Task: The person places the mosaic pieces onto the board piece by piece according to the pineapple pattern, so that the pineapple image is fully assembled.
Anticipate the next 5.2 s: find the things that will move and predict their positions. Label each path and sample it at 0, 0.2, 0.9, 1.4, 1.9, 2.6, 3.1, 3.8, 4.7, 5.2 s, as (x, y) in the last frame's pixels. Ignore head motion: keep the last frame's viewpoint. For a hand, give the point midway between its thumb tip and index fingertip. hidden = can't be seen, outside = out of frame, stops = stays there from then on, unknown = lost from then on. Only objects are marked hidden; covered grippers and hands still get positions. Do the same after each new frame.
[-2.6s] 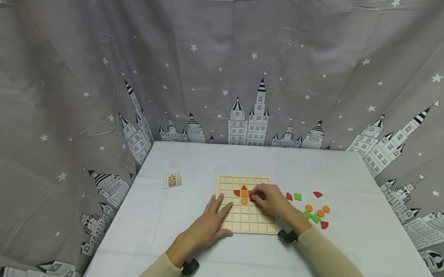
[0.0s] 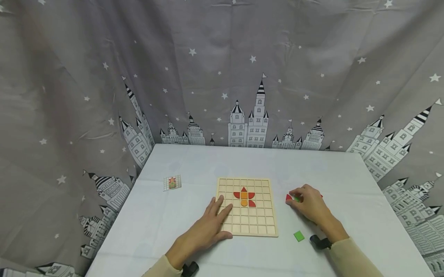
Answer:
red quarter-circle piece: (289, 198) (289, 197) (287, 197) (283, 195) (273, 195) (249, 195) (236, 201) stops
right hand: (279, 199) (278, 199) (276, 198) (271, 197) (262, 197) (240, 195) (229, 198) (228, 203) (246, 196) (268, 195)

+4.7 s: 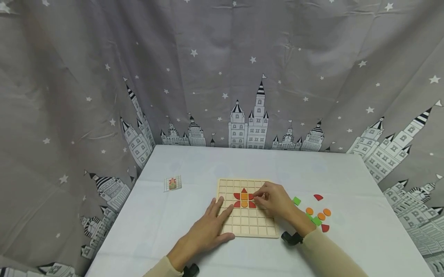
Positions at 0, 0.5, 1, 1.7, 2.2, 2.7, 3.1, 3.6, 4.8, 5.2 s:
green square piece: (297, 201) (297, 201) (297, 201) (293, 200) (281, 200) (267, 205) (254, 211) (247, 213) (245, 210) (245, 211)
right hand: (246, 197) (268, 196) (282, 200) (280, 199) (269, 200) (256, 205) (245, 210) (239, 216) (236, 212) (253, 209)

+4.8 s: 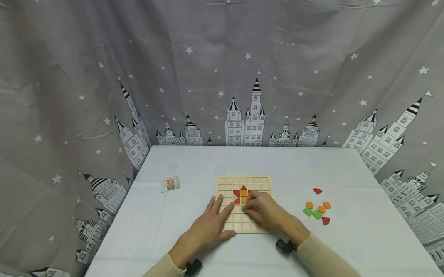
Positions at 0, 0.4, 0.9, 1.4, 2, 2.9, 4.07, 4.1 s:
orange round piece: (309, 205) (309, 205) (309, 205) (309, 205) (308, 204) (281, 203) (253, 208) (253, 208)
right hand: (236, 211) (252, 207) (289, 203) (297, 205) (296, 204) (271, 203) (243, 211) (243, 211)

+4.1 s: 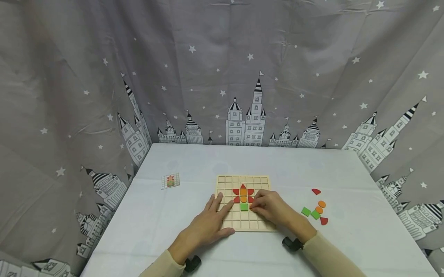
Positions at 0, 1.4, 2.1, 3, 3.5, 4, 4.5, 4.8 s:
orange round piece: hidden hidden (322, 204) (322, 205) (318, 200) (294, 201) (263, 203) (250, 206)
right hand: (243, 210) (281, 202) (311, 206) (311, 206) (306, 202) (283, 201) (252, 204) (241, 205)

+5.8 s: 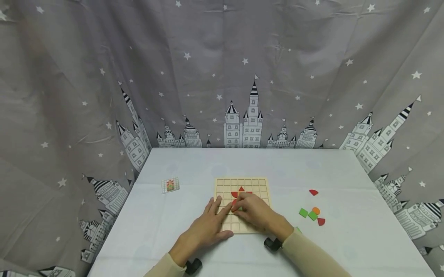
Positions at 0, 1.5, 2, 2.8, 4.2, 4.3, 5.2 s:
orange round piece: (316, 211) (316, 211) (316, 210) (316, 208) (303, 204) (300, 204) (269, 212)
right hand: (225, 213) (259, 205) (290, 203) (304, 209) (291, 205) (289, 205) (259, 212)

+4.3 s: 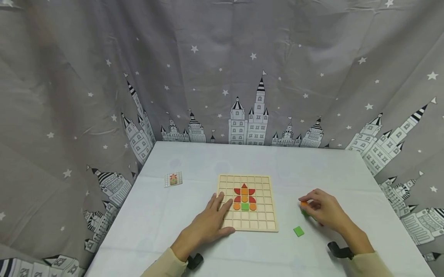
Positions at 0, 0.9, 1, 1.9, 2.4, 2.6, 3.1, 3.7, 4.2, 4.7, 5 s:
orange round piece: (304, 204) (272, 210) (268, 212) (248, 216) stops
right hand: (292, 204) (261, 211) (258, 212) (238, 218) (234, 216) (234, 216) (237, 216) (258, 212) (287, 210) (295, 213) (295, 212)

